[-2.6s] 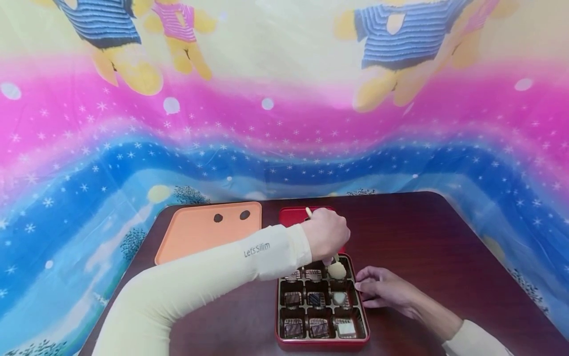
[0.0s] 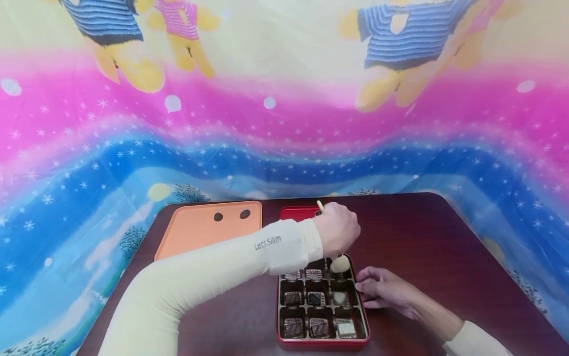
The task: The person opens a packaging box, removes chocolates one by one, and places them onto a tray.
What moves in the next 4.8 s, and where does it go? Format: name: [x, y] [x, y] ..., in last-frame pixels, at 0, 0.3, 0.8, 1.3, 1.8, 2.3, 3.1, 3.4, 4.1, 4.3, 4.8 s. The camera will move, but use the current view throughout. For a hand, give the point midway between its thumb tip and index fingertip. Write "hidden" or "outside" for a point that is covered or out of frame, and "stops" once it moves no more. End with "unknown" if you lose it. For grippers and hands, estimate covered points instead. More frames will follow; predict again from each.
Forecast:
cream-tipped tongs: [335, 252] [329, 238] [288, 204] [243, 186] [202, 184] [184, 196] [178, 206] [178, 206] [184, 189] [194, 185] [228, 191]
white oval chocolate: hidden hidden hidden hidden hidden [201, 208] [191, 219] stops
left hand: [340, 242] [331, 235] [290, 204] [243, 186] [205, 186] [188, 196] [179, 206] [179, 206] [185, 190] [194, 187] [227, 193]

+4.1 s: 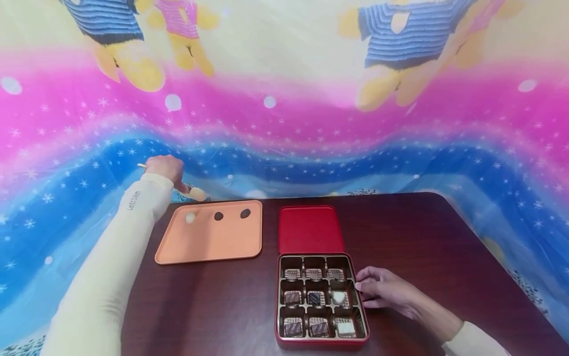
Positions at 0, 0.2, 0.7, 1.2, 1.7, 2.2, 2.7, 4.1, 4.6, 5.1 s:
cream-tipped tongs: [184, 188] [194, 185] [228, 190] [259, 213] [271, 248] [278, 270] [282, 280] [286, 283] [285, 267] [252, 214]
left hand: [184, 189] [194, 186] [227, 192] [255, 217] [269, 246] [276, 265] [279, 271] [288, 274] [282, 257] [250, 216]

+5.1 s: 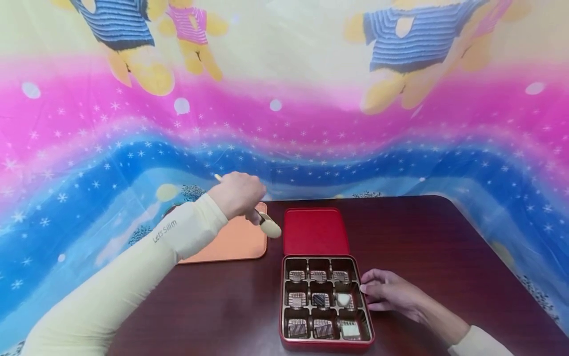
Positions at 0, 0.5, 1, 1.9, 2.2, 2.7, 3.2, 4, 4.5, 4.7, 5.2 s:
cream-tipped tongs: [257, 215] [233, 206] [232, 213] [239, 207] [257, 211] [290, 238] [305, 272] [308, 280] [312, 282] stops
left hand: [256, 216] [235, 205] [233, 214] [238, 206] [255, 213] [286, 239] [300, 269] [307, 275] [312, 273] stops

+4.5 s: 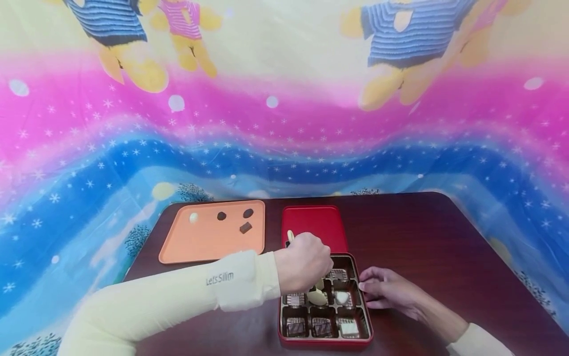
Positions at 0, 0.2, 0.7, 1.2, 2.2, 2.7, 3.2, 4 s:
cream-tipped tongs: [310, 282] [311, 284] [312, 285] [312, 281] [269, 209] [224, 200] [206, 207] [207, 206]
dark ridged square chocolate: hidden hidden hidden hidden [291, 232] [243, 217] [222, 226] [220, 230]
left hand: [311, 272] [313, 273] [314, 273] [312, 275] [267, 211] [223, 201] [204, 208] [204, 206]

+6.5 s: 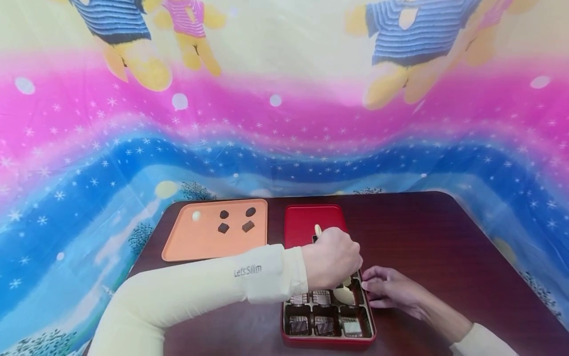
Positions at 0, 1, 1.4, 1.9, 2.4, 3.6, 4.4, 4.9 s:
cream-tipped tongs: [337, 281] [343, 286] [343, 280] [335, 259] [284, 201] [184, 204] [180, 213] [186, 199]
left hand: [343, 270] [352, 278] [351, 273] [335, 249] [282, 203] [185, 204] [180, 212] [187, 200]

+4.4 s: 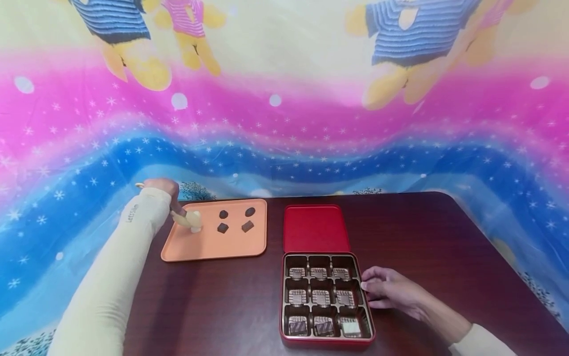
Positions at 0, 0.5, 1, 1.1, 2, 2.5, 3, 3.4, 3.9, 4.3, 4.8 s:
cream-tipped tongs: [179, 213] [185, 199] [228, 195] [238, 198] [275, 269] [275, 289] [278, 301] [284, 311] [286, 314] [286, 313] [286, 307]
left hand: [179, 212] [186, 200] [224, 196] [234, 202] [270, 270] [270, 288] [274, 299] [280, 302] [286, 298] [287, 296] [282, 289]

